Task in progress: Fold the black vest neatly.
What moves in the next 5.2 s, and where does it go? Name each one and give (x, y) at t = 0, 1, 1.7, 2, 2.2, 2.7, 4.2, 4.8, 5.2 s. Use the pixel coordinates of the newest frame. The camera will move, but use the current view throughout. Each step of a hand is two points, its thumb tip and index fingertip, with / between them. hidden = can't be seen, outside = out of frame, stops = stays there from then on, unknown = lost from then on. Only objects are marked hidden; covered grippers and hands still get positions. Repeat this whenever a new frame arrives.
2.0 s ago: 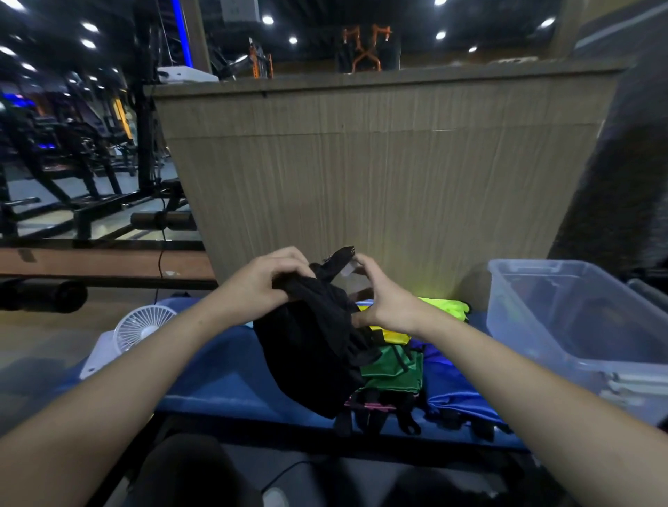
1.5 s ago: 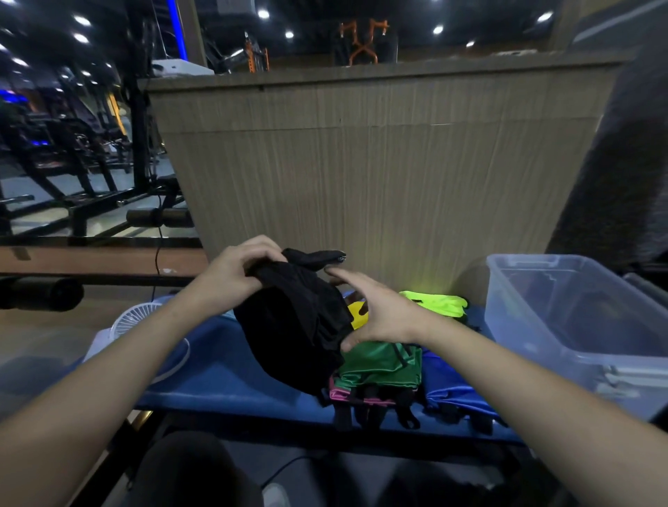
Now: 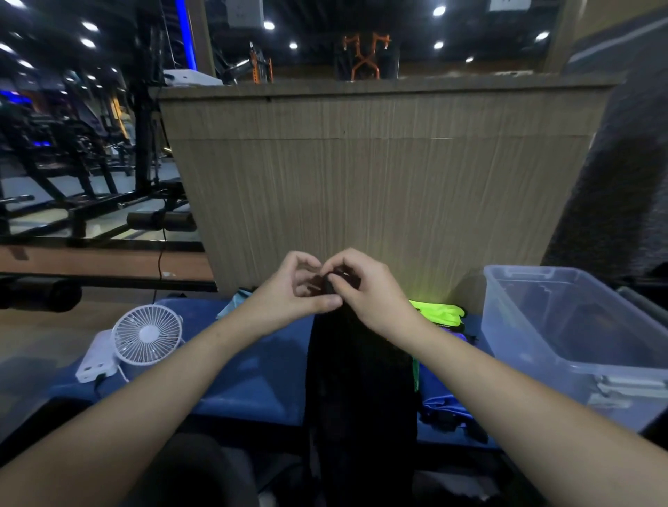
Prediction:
black vest: (361, 402) (344, 390) (363, 400) (346, 405) (337, 408) (361, 415) (337, 395) (368, 370) (294, 358)
left hand: (337, 305)/(319, 274) (330, 281)/(338, 273) (312, 299)/(319, 296) (311, 294)/(328, 288) (311, 296)/(331, 290) (345, 343)/(331, 308) (321, 272)/(315, 268) (297, 199)/(295, 202) (231, 135)/(232, 140)
right hand: (332, 279)/(323, 274) (357, 293)/(351, 287) (366, 299)/(345, 286) (337, 315)/(338, 299) (342, 312)/(353, 312) (344, 314)/(355, 316) (367, 370)/(374, 362) (397, 295)/(400, 300) (346, 275)/(357, 283)

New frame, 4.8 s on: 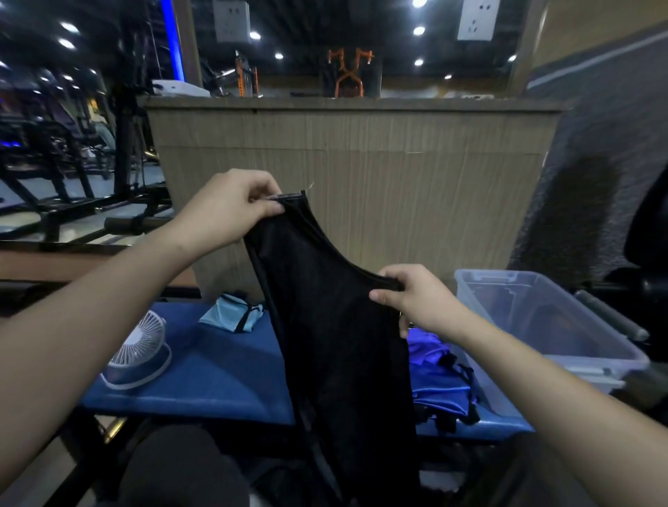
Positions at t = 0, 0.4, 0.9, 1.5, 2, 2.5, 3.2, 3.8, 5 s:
black vest: (344, 361) (276, 348) (216, 296) (246, 269) (243, 310) (249, 336) (253, 353) (249, 355) (250, 345)
left hand: (281, 205)/(279, 208) (222, 147)/(223, 151) (185, 133)/(185, 133) (222, 167)/(223, 167) (222, 224)/(222, 222) (225, 345)/(226, 346) (249, 298)/(251, 288) (235, 306)/(234, 299) (221, 321)/(221, 313)
right hand: (371, 293)/(374, 297) (325, 274)/(335, 281) (260, 231)/(259, 237) (278, 223)/(274, 227) (287, 268)/(283, 265) (289, 332)/(281, 328) (292, 307)/(290, 295) (281, 303)/(284, 297) (292, 318)/(282, 311)

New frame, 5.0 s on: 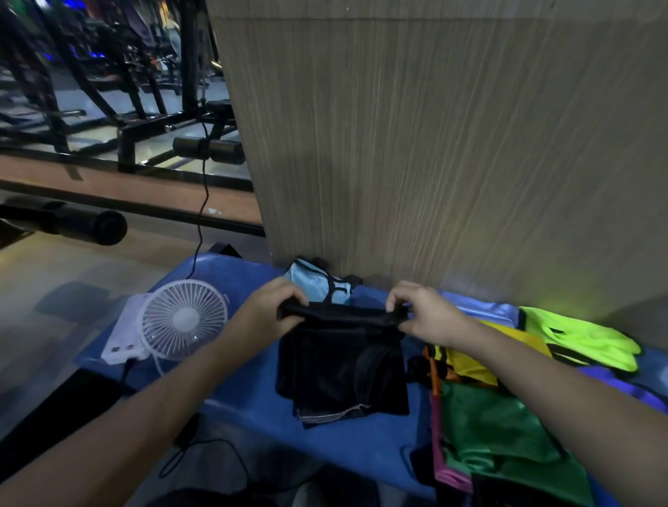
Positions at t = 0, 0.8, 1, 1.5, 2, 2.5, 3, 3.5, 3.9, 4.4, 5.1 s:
black vest: (342, 361) (346, 377) (349, 380) (333, 396) (328, 408) (347, 361) (345, 365) (332, 355) (335, 369) (339, 414) (339, 411)
left hand: (301, 318)/(303, 306) (308, 341)/(312, 330) (323, 352)/(323, 317) (320, 369)/(315, 356) (330, 363)/(332, 353) (321, 322)/(308, 302) (313, 349)/(322, 317) (306, 317)/(308, 301) (299, 342)/(302, 332) (313, 468)/(297, 438) (317, 397)/(289, 355)
right hand: (403, 326)/(390, 315) (386, 353)/(378, 333) (380, 362)/(379, 318) (360, 353)/(361, 343) (331, 337)/(351, 361) (344, 308)/(338, 296) (366, 310)/(355, 293) (357, 308)/(355, 298) (371, 338)/(360, 329) (377, 433)/(374, 421) (356, 387)/(358, 345)

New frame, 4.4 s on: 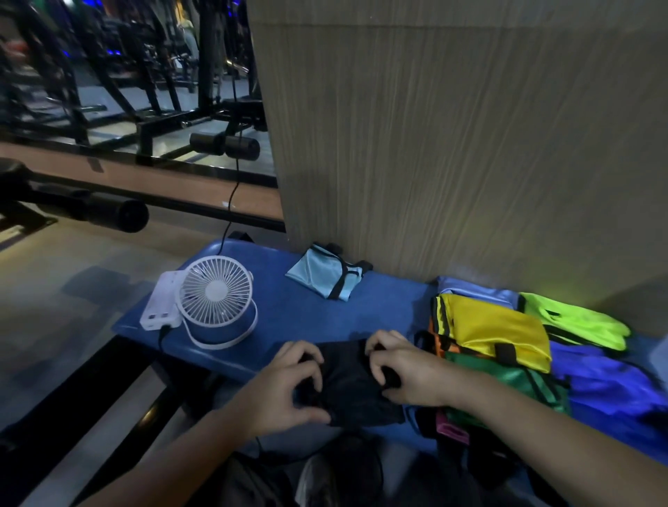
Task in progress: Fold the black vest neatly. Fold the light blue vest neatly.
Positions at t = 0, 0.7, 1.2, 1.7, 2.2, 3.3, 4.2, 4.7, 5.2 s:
black vest: (350, 383) (351, 382) (349, 383) (411, 345) (362, 384) (354, 375) stops
light blue vest with black trim: (328, 272) (328, 272) (328, 272) (328, 272) (328, 272) (334, 284) (354, 275) (521, 405) outside
left hand: (330, 416)/(316, 392) (333, 360)/(307, 327) (324, 384)/(299, 362) (376, 327)/(362, 302) (337, 357)/(321, 345) (332, 278)/(328, 268) (310, 254)/(326, 234) (396, 310)/(456, 267) outside
right hand: (386, 393)/(383, 381) (368, 354)/(370, 318) (370, 371)/(378, 351) (452, 333)/(463, 316) (400, 370)/(398, 351) (353, 282)/(351, 272) (368, 238)/(362, 218) (504, 273)/(478, 238) outside

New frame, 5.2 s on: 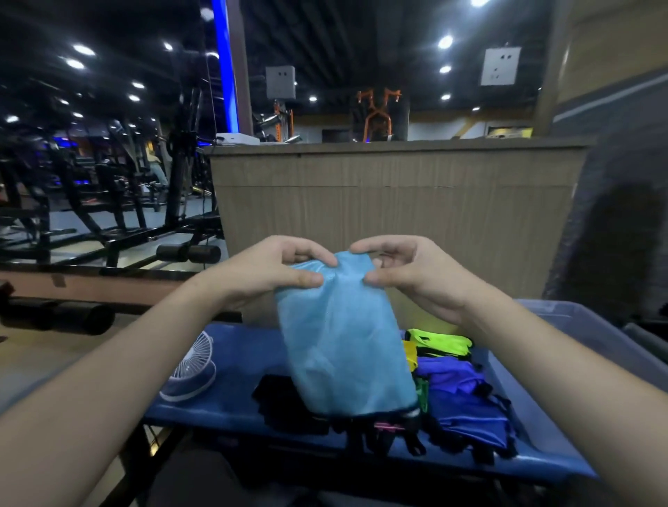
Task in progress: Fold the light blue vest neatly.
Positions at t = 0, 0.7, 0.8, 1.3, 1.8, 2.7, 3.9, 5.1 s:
light blue vest with black trim: (344, 337) (338, 338) (336, 342) (367, 337) (373, 376) (373, 390) (376, 385) (392, 383)
left hand: (324, 283)/(334, 268) (322, 257)/(331, 225) (325, 256)/(334, 226) (349, 290)/(351, 298) (342, 255)/(347, 271) (361, 369)/(366, 348) (353, 277)/(365, 270) (350, 304)/(353, 278)
right hand: (364, 283)/(352, 252) (365, 256)/(360, 218) (371, 245)/(369, 213) (391, 241)/(392, 217) (412, 267)/(393, 246) (371, 283)/(369, 272) (408, 333)/(395, 305) (377, 289)/(382, 278)

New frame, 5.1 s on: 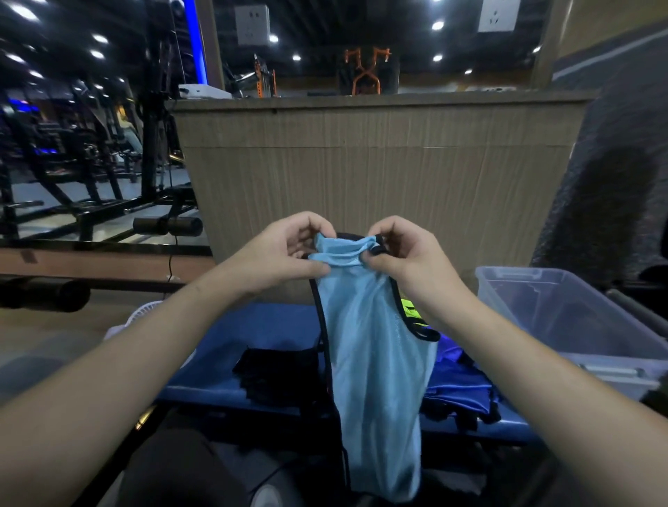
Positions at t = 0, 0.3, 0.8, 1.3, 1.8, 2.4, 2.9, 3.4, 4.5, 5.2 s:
light blue vest with black trim: (376, 361) (368, 357) (353, 368) (362, 369) (346, 373) (348, 377) (333, 319) (362, 272) (364, 290) (377, 346)
left hand: (330, 274)/(333, 245) (332, 259)/(334, 235) (325, 259)/(308, 256) (352, 276)/(345, 258) (348, 251)/(327, 255) (297, 239)/(292, 249) (264, 169)/(255, 180) (300, 51)/(290, 64) (332, 190)/(329, 195) (366, 385)/(362, 384)
right hand: (361, 258)/(366, 245) (360, 245)/(361, 247) (363, 246)/(361, 247) (351, 255)/(362, 257) (346, 295)/(340, 274) (382, 330)/(388, 328) (381, 275)/(383, 281) (408, 175)/(407, 182) (401, 254)/(399, 251) (429, 366)/(419, 356)

